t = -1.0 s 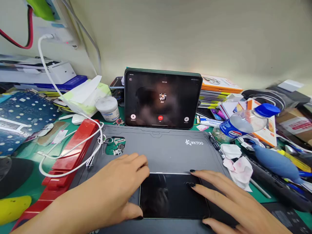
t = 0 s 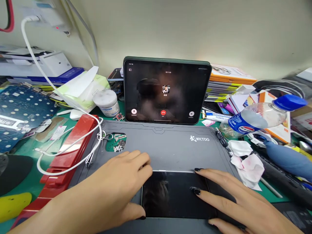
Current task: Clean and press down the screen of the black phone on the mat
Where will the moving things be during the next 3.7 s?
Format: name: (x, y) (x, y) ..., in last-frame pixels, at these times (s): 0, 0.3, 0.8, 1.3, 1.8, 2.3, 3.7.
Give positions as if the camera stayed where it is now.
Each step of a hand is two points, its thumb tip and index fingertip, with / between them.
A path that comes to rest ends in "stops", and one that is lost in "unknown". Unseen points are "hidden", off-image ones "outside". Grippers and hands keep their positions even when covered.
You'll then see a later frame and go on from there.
left hand: (138, 211)/(144, 183) (138, 212)/(145, 183) (138, 213)/(145, 184) (138, 213)/(144, 184) (139, 212)/(144, 185) (134, 221)/(145, 185) (134, 218)/(145, 183)
right hand: (212, 208)/(194, 192) (213, 209)/(195, 192) (212, 210)/(194, 193) (214, 210)/(195, 202) (214, 211)/(196, 202) (213, 209)/(194, 200) (207, 206)/(193, 200)

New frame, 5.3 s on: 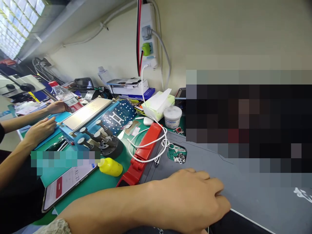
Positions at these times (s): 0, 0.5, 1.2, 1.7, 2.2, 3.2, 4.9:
black smartphone: (241, 227) outside outside outside outside outside hidden
left hand: outside/(212, 207) outside/(211, 206) outside/(203, 216) outside/(204, 219) outside/(206, 217) outside/(202, 221) unknown

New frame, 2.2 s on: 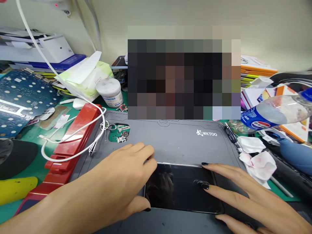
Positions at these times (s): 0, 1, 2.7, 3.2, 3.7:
black smartphone: (181, 187) (180, 187) hidden (180, 196) (181, 190)
left hand: (144, 204)/(148, 174) (149, 206)/(143, 180) unknown
right hand: (221, 207)/(201, 190) (219, 203)/(199, 193) (217, 222)/(210, 166) (212, 212)/(206, 172) (219, 207)/(206, 174)

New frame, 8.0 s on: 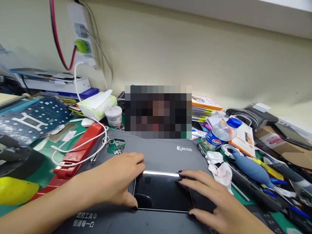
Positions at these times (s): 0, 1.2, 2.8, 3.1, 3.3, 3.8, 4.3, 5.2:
left hand: (131, 206)/(136, 179) (127, 209)/(136, 185) unknown
right hand: (191, 204)/(178, 184) (188, 202)/(177, 180) (190, 212)/(183, 173) (189, 209)/(183, 172) (189, 207)/(183, 172) (188, 205)/(178, 173) (190, 210)/(179, 169) outside/(149, 203)

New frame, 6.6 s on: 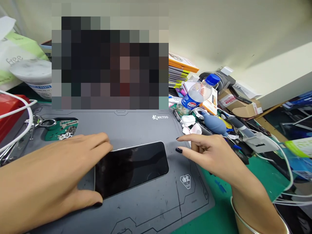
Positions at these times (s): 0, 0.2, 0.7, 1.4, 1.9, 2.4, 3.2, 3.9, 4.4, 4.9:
left hand: (97, 183)/(101, 165) (95, 182)/(105, 161) (94, 183)/(106, 161) (96, 182)/(106, 162) (96, 185)/(105, 164) (93, 184)/(106, 161) (97, 183)/(107, 161) (94, 184)/(102, 167) stops
right hand: (180, 147)/(177, 145) (180, 147)/(175, 144) (176, 156)/(168, 160) (173, 158)/(162, 153) (173, 158)/(162, 150) (171, 158)/(161, 151) (172, 156)/(161, 150) (166, 158)/(157, 150) (165, 158)/(156, 149) (163, 157)/(155, 149)

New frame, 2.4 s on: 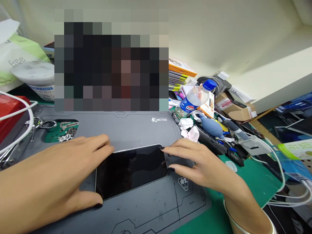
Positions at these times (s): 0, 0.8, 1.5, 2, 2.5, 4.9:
black smartphone: (133, 170) (133, 170) (134, 169) (134, 170) (134, 169) (127, 168)
left hand: (91, 186)/(104, 163) (95, 185)/(105, 163) (92, 186)/(100, 169) (93, 185)/(101, 169) (93, 186)/(101, 170) (109, 188)/(110, 161)
right hand: (169, 160)/(159, 153) (170, 157)/(160, 152) (164, 160)/(155, 152) (163, 160)/(155, 151) (161, 159)/(153, 151) (123, 198)/(119, 171)

